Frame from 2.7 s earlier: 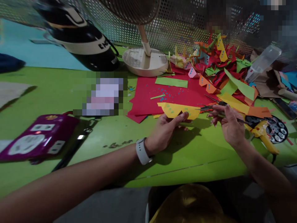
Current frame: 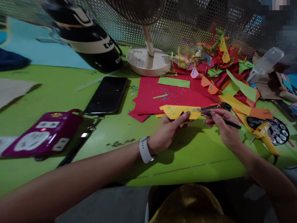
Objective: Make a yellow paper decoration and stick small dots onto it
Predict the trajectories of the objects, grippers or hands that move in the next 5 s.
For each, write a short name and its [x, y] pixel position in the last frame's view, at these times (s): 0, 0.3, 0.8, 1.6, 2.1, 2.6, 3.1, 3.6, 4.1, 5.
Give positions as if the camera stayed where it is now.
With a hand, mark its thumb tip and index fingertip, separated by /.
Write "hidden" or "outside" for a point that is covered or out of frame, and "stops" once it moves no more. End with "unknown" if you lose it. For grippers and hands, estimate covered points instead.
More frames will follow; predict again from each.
right hand: [211, 114]/[209, 112] [212, 115]/[210, 113] [209, 116]/[208, 113] [215, 113]/[214, 111] [212, 114]/[211, 111] [213, 113]/[214, 111] [211, 114]/[212, 113] [216, 112]/[217, 111] [212, 114]/[213, 113] [213, 114]/[213, 113]

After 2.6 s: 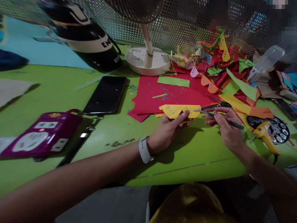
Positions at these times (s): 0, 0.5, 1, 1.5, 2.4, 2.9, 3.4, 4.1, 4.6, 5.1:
right hand: [213, 112]/[214, 111] [212, 113]/[212, 112] [217, 111]/[218, 110] [212, 113]/[214, 113] [213, 114]/[214, 112] [216, 113]/[216, 111] [216, 113]/[216, 111] [215, 112]/[215, 111] [216, 112]/[217, 110] [211, 121]/[212, 116]

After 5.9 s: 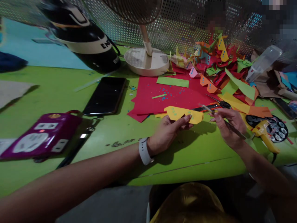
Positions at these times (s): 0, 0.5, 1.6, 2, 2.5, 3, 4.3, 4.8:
yellow paper glasses with dots: [184, 114] [186, 117] [187, 122] [189, 122] [188, 122] [188, 118] [200, 117] [200, 117]
metal tweezers: [225, 122] [221, 116] [211, 124] [224, 118] [233, 116] [231, 115] [221, 124] [218, 125]
left hand: [191, 117]/[191, 117] [196, 122]/[192, 128] [198, 127]/[195, 130] [198, 127]/[195, 129] [201, 128]/[196, 130] [193, 125]/[195, 124] [199, 134]/[198, 138] [198, 132]/[190, 143]
right hand: [214, 118]/[215, 110] [208, 117]/[206, 114] [199, 120]/[199, 126] [212, 110]/[210, 119] [229, 107]/[216, 109] [223, 111]/[220, 107] [208, 130]/[206, 131] [211, 125]/[208, 127]

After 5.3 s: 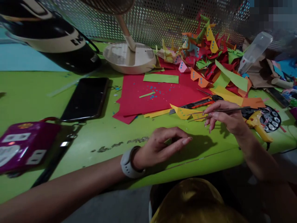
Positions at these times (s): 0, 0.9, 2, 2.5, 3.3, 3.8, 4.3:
metal tweezers: [218, 111] [210, 122] [202, 133] [190, 139] stops
left hand: [190, 140]/[188, 145] [187, 133]/[185, 135] [178, 112]/[178, 106] [181, 114]/[181, 106] [180, 112]/[177, 114] [178, 114]/[182, 105] [177, 110]/[180, 102]
right hand: [208, 114]/[205, 114] [195, 128]/[190, 130] [195, 138]/[185, 139] [194, 133]/[175, 130] [200, 110]/[204, 114] [201, 109]/[198, 105] [202, 107]/[201, 102]

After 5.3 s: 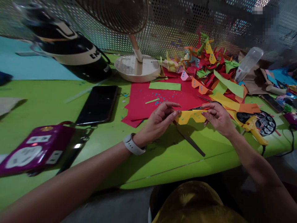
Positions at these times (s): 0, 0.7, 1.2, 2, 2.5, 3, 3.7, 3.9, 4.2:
yellow paper glasses with dots: [191, 116] [190, 113] [190, 114] [195, 107] [231, 96] [226, 86] [228, 79] [225, 102] [223, 102]
left hand: [178, 112]/[180, 107] [178, 115]/[179, 109] [179, 115]/[179, 110] [175, 111]/[175, 108] [176, 113]/[174, 113] stops
right hand: [202, 113]/[202, 108] [202, 113]/[199, 111] [203, 113]/[200, 111] [209, 109]/[204, 105] [250, 104]/[243, 100] [237, 89]/[239, 81] [224, 88]/[220, 86] [229, 99]/[224, 96] [228, 109]/[225, 105]

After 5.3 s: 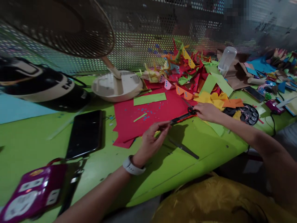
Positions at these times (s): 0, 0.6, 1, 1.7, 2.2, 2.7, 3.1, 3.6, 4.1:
black-handled scissors: [191, 111] [185, 112] [200, 102] [208, 101] stops
orange and black craft knife: [180, 118] [181, 115] [194, 101] [200, 102] stops
large red paper sheet: [149, 113] [149, 113] [151, 113] [151, 112] [149, 111] [146, 110] [146, 108] [145, 107] [146, 110]
left hand: [169, 128]/[171, 124] [168, 127]/[169, 116] [166, 126]/[166, 115] [172, 126]/[170, 117] [167, 123]/[168, 116] [163, 121]/[167, 113] [162, 121]/[165, 112] [161, 118]/[163, 111] [172, 125]/[163, 111]
right hand: [197, 112]/[194, 111] [191, 115]/[192, 110] [204, 104]/[203, 103] [193, 114]/[189, 111] [189, 110]/[184, 108] [186, 112]/[184, 113] [178, 111]/[178, 113] [177, 110]/[175, 110] [177, 114]/[176, 115]

